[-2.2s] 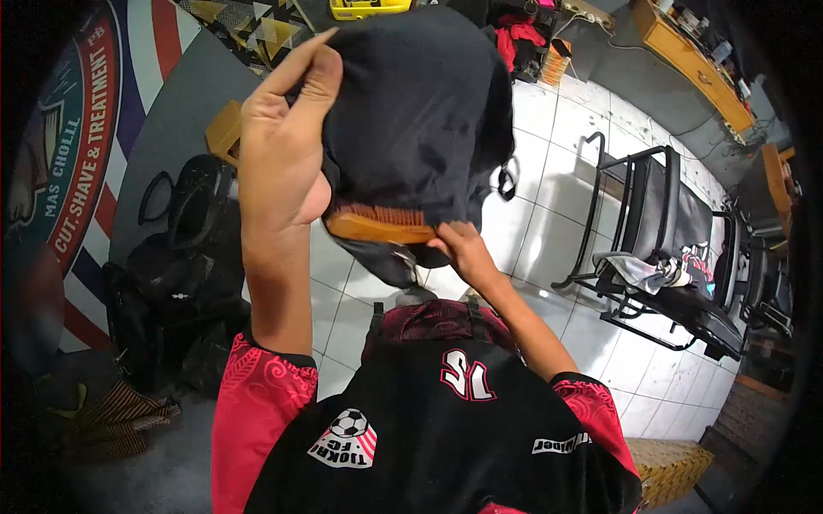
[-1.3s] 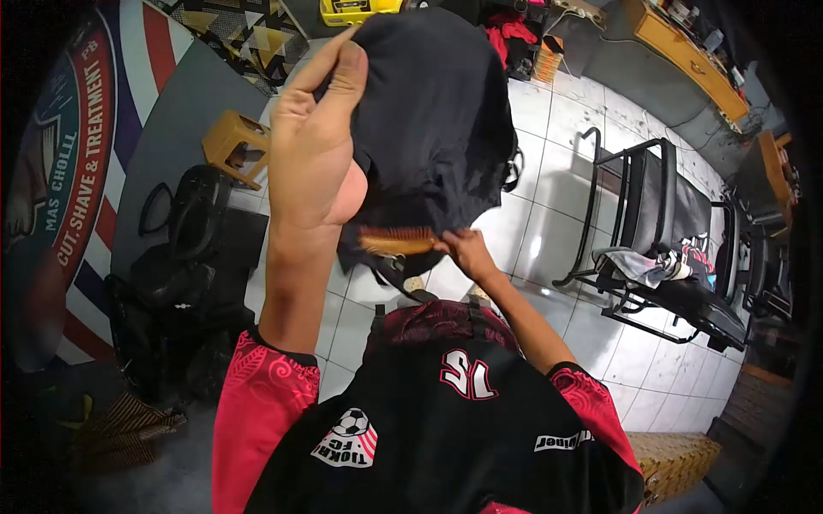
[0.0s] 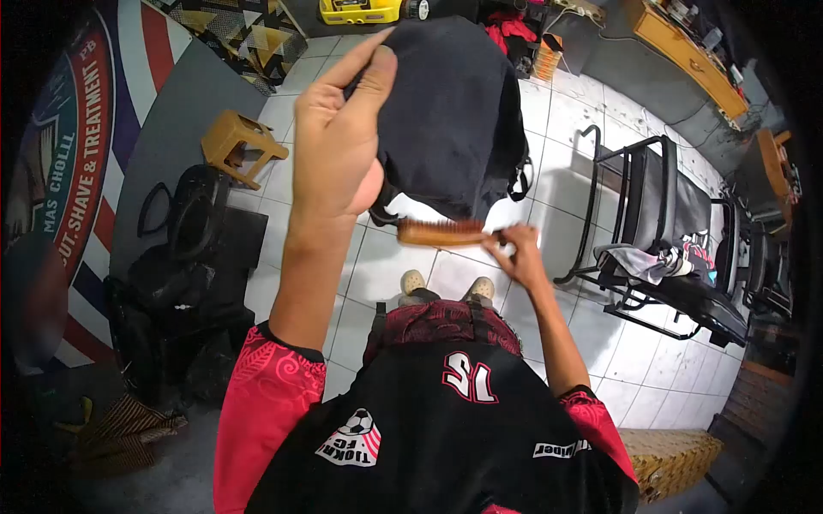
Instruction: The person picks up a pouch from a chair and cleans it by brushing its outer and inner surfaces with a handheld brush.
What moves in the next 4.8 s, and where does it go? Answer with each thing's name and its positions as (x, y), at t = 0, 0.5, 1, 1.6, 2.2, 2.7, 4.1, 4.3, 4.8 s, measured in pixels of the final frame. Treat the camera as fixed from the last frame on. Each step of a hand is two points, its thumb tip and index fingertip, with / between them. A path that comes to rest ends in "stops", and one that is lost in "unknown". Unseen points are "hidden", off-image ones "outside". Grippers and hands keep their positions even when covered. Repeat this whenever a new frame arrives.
black fabric apron with straps: (447, 118) (424, 138) (441, 138) (431, 136) (445, 105) (422, 114) (415, 147) (438, 184) (429, 193)
wooden hand brush: (444, 234) (425, 267) (540, 84) (455, 277) (403, 213) (476, 173) (484, 257) (496, 159) (468, 164)
left hand: (389, 58)/(399, 35) (335, 37)/(358, 10) (421, 65)/(427, 37) (352, 73)/(365, 44) (365, 11)/outside (356, 42)/(359, 11) (356, 105)/(345, 95) (416, 145)/(401, 139) (381, 156)/(363, 137)
right hand: (487, 246)/(499, 242) (453, 259)/(456, 255) (532, 147)/(496, 156) (478, 275)/(494, 274) (438, 233)/(445, 227) (478, 225)/(473, 247) (496, 276)/(507, 287) (504, 224)/(493, 244) (481, 303)/(483, 308)

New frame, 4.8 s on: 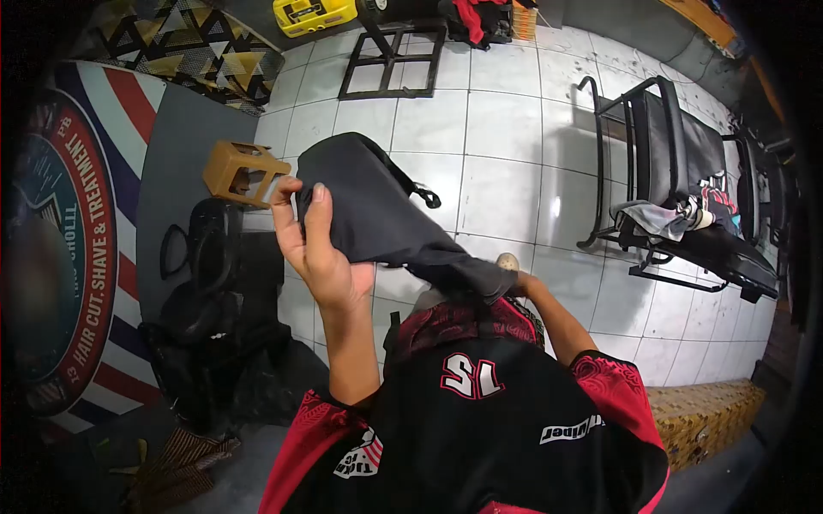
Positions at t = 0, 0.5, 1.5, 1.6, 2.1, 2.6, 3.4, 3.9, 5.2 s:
black fabric apron with straps: (379, 216) (404, 247) (401, 242) (393, 251) (424, 250) (407, 261) (407, 234) (399, 226) (290, 207)
wooden hand brush: (437, 159) (403, 175) (425, 173) (446, 200) (538, 148) (461, 213) (433, 199) (484, 184) (386, 228)
left hand: (320, 193)/(299, 178) (354, 220)/(336, 211) (321, 270)/(295, 259) (305, 296)/(279, 275) (336, 264)/(305, 261) (335, 293)/(297, 290) (339, 257)/(298, 268) (355, 245)/(328, 266) (204, 224)/(168, 229)
right hand: (500, 285)/(504, 289) (454, 216)/(454, 210) (449, 222)/(456, 212) (467, 223)/(475, 218) (528, 201)/(517, 217) (488, 232)/(495, 234) (482, 247)/(485, 245) (505, 227)/(499, 247) (412, 229)/(412, 213)

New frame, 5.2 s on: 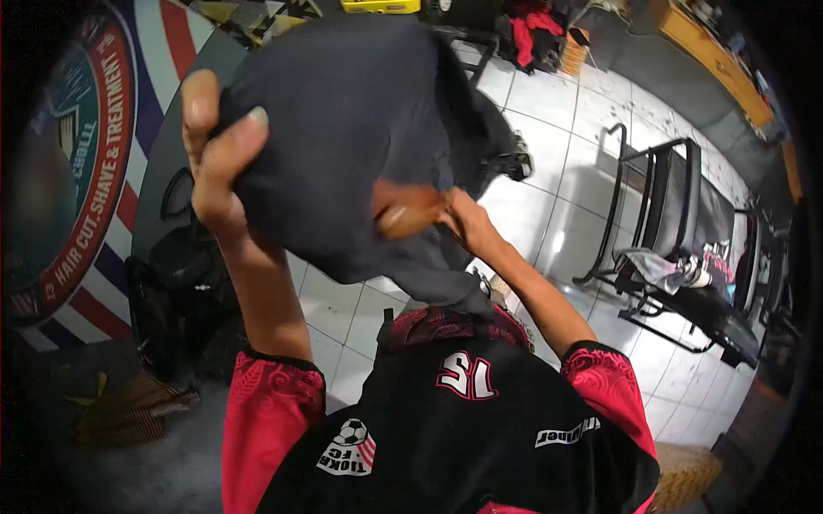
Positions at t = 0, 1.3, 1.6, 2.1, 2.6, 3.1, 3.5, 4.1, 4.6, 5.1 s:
black fabric apron with straps: (360, 148) (306, 157) (316, 157) (396, 163) (522, 258) (578, 265) (548, 283) (546, 322) (519, 302) (499, 265)
wooden hand brush: (410, 211) (432, 202) (355, 258) (487, 275) (567, 262) (617, 313) (609, 309) (593, 358) (565, 308) (564, 247)
left hand: (269, 138)/(226, 132) (216, 121)/(200, 78) (218, 125)/(198, 71) (302, 107)/(290, 92) (526, 207)/(523, 199) (545, 295)/(533, 237) (510, 288)/(517, 237) (505, 318)/(522, 312) (472, 291)/(494, 286) (469, 302)/(486, 289)
right hand: (434, 218)/(438, 203) (452, 236)/(451, 234) (394, 255)/(402, 240) (500, 282)/(515, 283) (538, 291)/(520, 289) (570, 305)/(570, 289) (551, 324)/(553, 317) (551, 371)/(568, 369) (531, 337)/(539, 328) (543, 291)/(558, 285)

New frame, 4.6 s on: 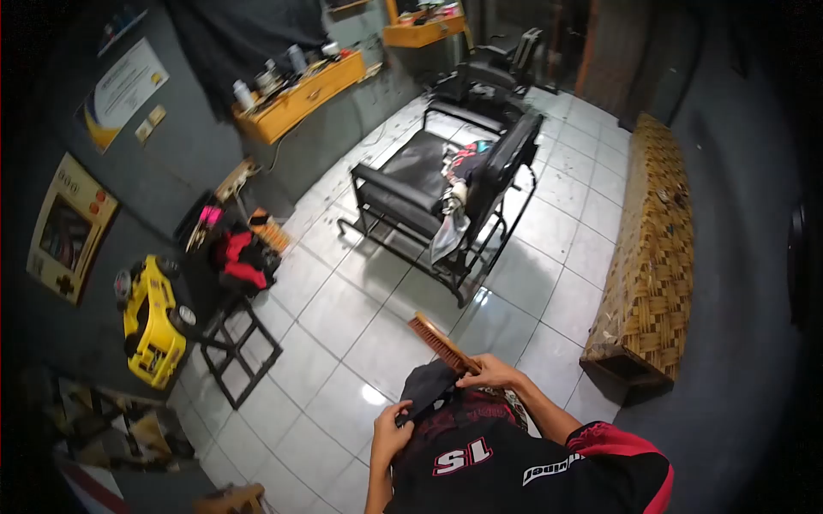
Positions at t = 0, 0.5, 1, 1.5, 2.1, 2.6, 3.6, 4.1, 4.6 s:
black fabric apron with straps: (428, 385) (390, 396) (373, 396) (373, 379) (330, 399) (401, 411) (391, 412) (401, 370) (403, 389)
wooden hand brush: (444, 346) (395, 336) (323, 348) (411, 382) (415, 295) (380, 358) (380, 354) (378, 310) (396, 329)
left hand: (408, 422)/(409, 403) (407, 430)/(400, 414) (315, 415)/(310, 399) (394, 443)/(401, 431) (318, 450)/(287, 428) (359, 423)/(363, 407) (354, 414)/(333, 405) (381, 384)/(389, 381) (380, 380)/(378, 358)
right hand: (460, 380)/(458, 371) (428, 361)/(425, 348) (379, 346)/(365, 338) (447, 371)/(442, 367) (372, 348)/(347, 331) (426, 362)/(417, 361) (429, 383)/(425, 385) (417, 390)/(391, 372) (408, 376)/(410, 383)

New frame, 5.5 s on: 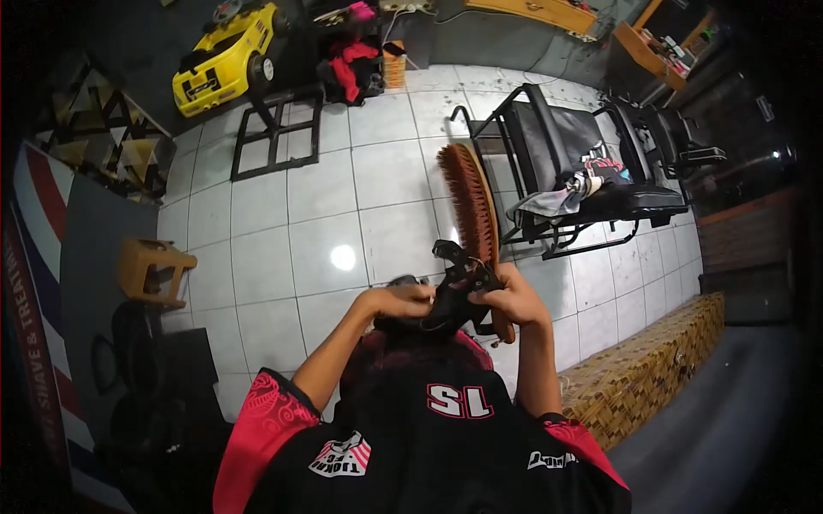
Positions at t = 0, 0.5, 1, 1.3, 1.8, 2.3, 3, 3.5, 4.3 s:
black fabric apron with straps: (444, 306) (438, 297) (419, 288) (420, 302) (384, 334) (306, 351) (244, 382) (198, 361) (200, 374)
wooden hand brush: (473, 212) (538, 193) (555, 236) (519, 217) (368, 276) (304, 277) (199, 302) (157, 320) (199, 336)
left hand: (431, 312)/(444, 305) (435, 290)/(443, 287) (404, 262)/(411, 267) (408, 284)/(413, 284) (366, 324)/(375, 324) (245, 346)/(248, 345) (262, 389)/(278, 407) (214, 407)/(215, 403) (232, 398)/(245, 402)
right hand: (475, 301)/(471, 297) (542, 259)/(539, 246) (505, 259)/(516, 266) (481, 243)/(484, 254) (385, 313)/(380, 319) (320, 338)/(317, 338) (241, 356)/(234, 359) (174, 327)/(183, 330) (206, 322)/(210, 318)

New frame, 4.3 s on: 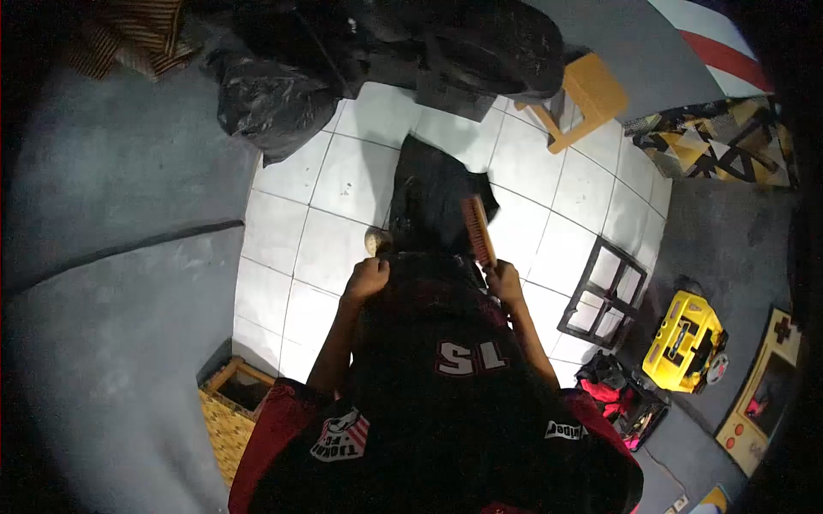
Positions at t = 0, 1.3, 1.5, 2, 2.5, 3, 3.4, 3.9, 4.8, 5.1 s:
black fabric apron with straps: (435, 206) (210, 175) (186, 140) (162, 44) (123, 34) hidden hidden hidden hidden hidden
wooden hand brush: (478, 231) (201, 69) (171, 67) (135, 36) (98, 42) hidden hidden hidden hidden hidden
left hand: (388, 261)/(376, 267) (207, 160)/(203, 131) (181, 130)/(179, 107) (143, 58)/(134, 54) (103, 44)/(93, 52) unknown
right hand: (487, 267)/(489, 269) (223, 120)/(225, 100) (193, 98)/(193, 81) (161, 32)/(157, 24) (124, 22)/(113, 24) unknown

